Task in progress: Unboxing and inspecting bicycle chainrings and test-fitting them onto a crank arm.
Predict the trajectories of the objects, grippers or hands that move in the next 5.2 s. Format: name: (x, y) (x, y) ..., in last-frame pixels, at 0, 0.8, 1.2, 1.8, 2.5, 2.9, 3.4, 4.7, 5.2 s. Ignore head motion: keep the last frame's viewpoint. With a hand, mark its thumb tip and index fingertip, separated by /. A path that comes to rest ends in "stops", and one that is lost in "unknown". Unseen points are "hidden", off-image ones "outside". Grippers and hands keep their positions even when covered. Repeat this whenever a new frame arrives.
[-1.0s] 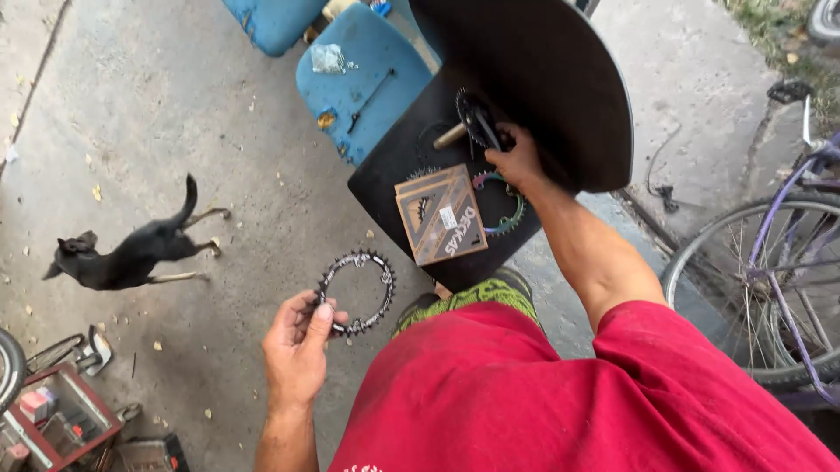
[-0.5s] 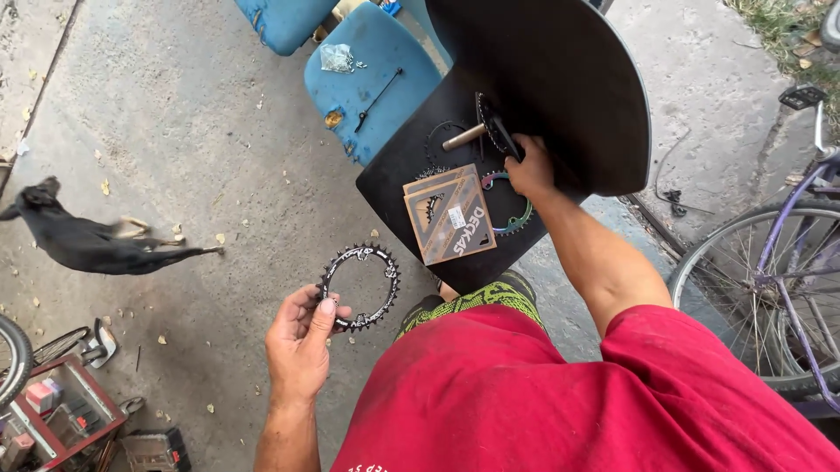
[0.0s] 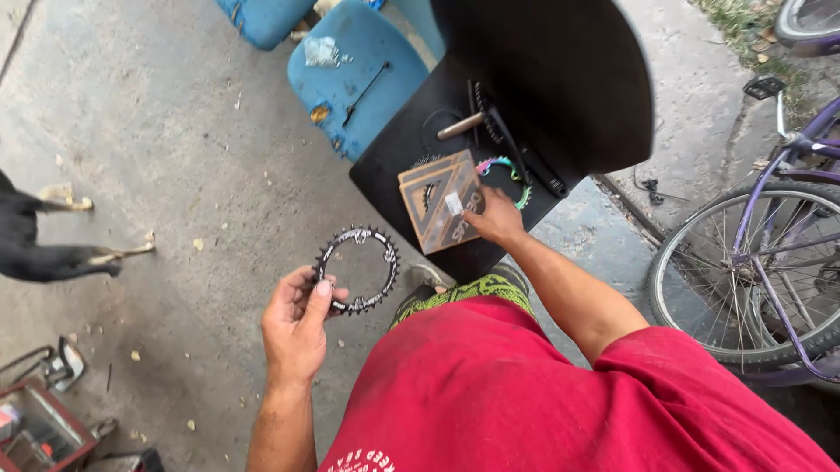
black chainring with white lettering: (357, 269) (279, 294) (231, 303) (204, 325) (269, 317) (311, 296) (356, 264) hidden hidden
stack of DECKAS cardboard packages: (442, 202) (449, 194) (448, 191) (443, 188) (436, 197) (454, 187) (468, 193) (368, 287) (358, 320)
left hand: (323, 288)/(318, 274) (233, 318)/(235, 300) (183, 336)/(183, 315) (152, 357)/(153, 334) (212, 338)/(209, 316) (261, 316)/(259, 295) (310, 278)/(306, 259) (361, 297)/(340, 291) (346, 331)/(331, 322)
right hand: (464, 214)/(479, 190) (472, 208)/(486, 182) (470, 206)/(486, 178) (465, 202)/(481, 175) (448, 213)/(476, 186) (472, 192)/(478, 180) (488, 197)/(494, 186) (422, 212)/(427, 209) (440, 179)/(455, 158)

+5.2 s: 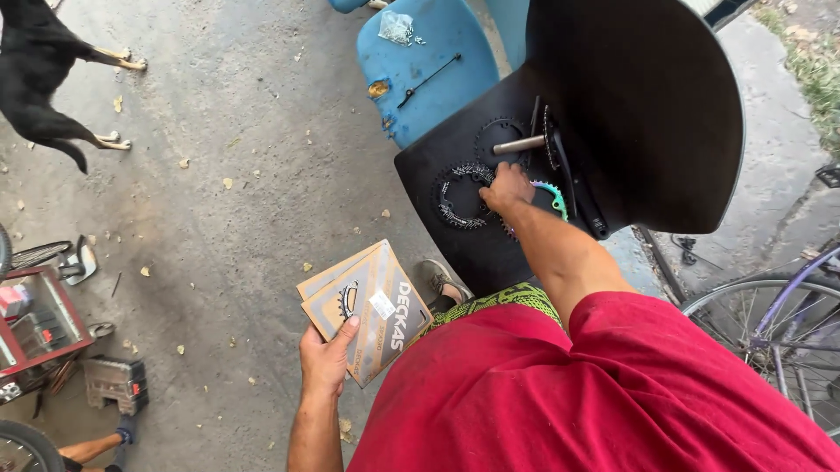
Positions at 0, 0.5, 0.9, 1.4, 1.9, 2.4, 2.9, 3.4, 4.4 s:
stack of DECKAS cardboard packages: (367, 309) (391, 276) (400, 269) (374, 292) (372, 305) (373, 308) (372, 299) (388, 282) (390, 281)
black chainring with white lettering: (465, 195) (436, 230) hidden hidden hidden hidden hidden hidden hidden
iridescent rainbow chainring: (537, 210) (537, 210) (537, 210) (537, 210) (537, 210) (505, 216) (483, 219) (460, 272) hidden
plain black chainring: (503, 144) (503, 144) (503, 144) (503, 144) (495, 166) (481, 167) (481, 214) hidden hidden
left hand: (355, 319)/(342, 304) (378, 288)/(362, 274) (387, 274)/(365, 254) (368, 306)/(355, 290) (364, 315)/(353, 303) (364, 317)/(353, 304) (364, 316)/(356, 302) (383, 297)/(367, 279) (386, 298)/(378, 278)
right hand: (481, 191)/(501, 173) (433, 226)/(435, 218) (436, 232)/(422, 245) (505, 212)/(494, 197) (508, 200)/(481, 180) (495, 191)/(469, 174) (475, 213)/(469, 208) (447, 253)/(428, 244) (556, 199)/(588, 175)

